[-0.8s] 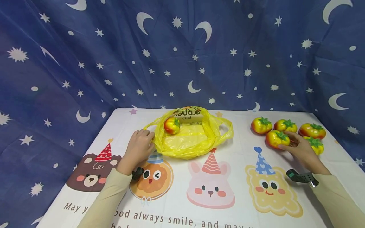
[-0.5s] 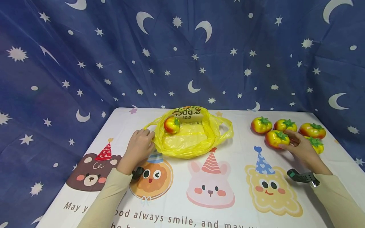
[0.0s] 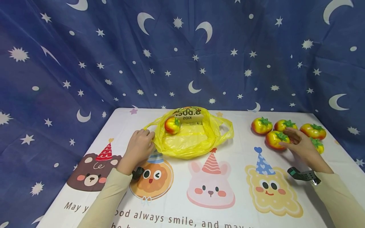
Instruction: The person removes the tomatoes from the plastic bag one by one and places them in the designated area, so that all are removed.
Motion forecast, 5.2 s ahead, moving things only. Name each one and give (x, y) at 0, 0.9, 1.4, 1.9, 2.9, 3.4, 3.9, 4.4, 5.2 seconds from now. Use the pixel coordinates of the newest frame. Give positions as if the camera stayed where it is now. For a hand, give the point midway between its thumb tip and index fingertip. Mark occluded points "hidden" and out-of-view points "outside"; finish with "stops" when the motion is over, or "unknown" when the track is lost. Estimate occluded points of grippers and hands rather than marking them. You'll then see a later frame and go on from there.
right hand: (281, 133) (278, 121) (264, 121) (240, 121) (201, 120) (191, 119) (183, 123) (180, 125) (177, 122)

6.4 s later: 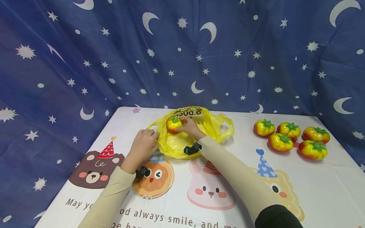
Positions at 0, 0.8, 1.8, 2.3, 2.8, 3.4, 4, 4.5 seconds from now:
red and yellow tomato: (174, 125) (175, 125) (175, 125) (175, 125) (179, 123) (184, 124) (186, 124) (189, 124)
right hand: (176, 124) (178, 123) (177, 124) (177, 124) (181, 123) (187, 122) (189, 123) (192, 123)

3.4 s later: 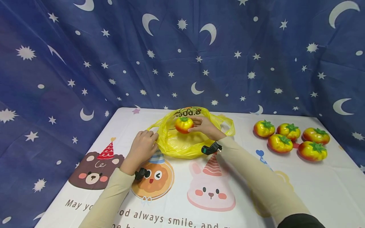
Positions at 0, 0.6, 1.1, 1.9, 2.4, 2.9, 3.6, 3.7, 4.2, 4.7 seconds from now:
red and yellow tomato: (184, 125) (186, 125) (189, 125) (200, 122) (214, 121) (229, 120) (249, 123) (254, 123) (274, 126) (287, 133)
right hand: (187, 123) (189, 124) (192, 124) (205, 121) (219, 120) (234, 119) (256, 122) (261, 122) (281, 127) (294, 134)

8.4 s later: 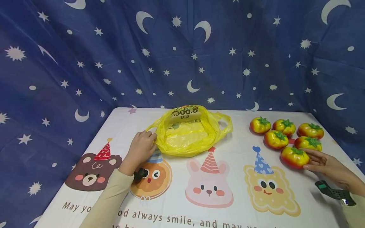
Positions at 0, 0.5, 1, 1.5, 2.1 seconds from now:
right hand: (300, 158) (302, 157) (302, 156) (306, 159) (315, 158)

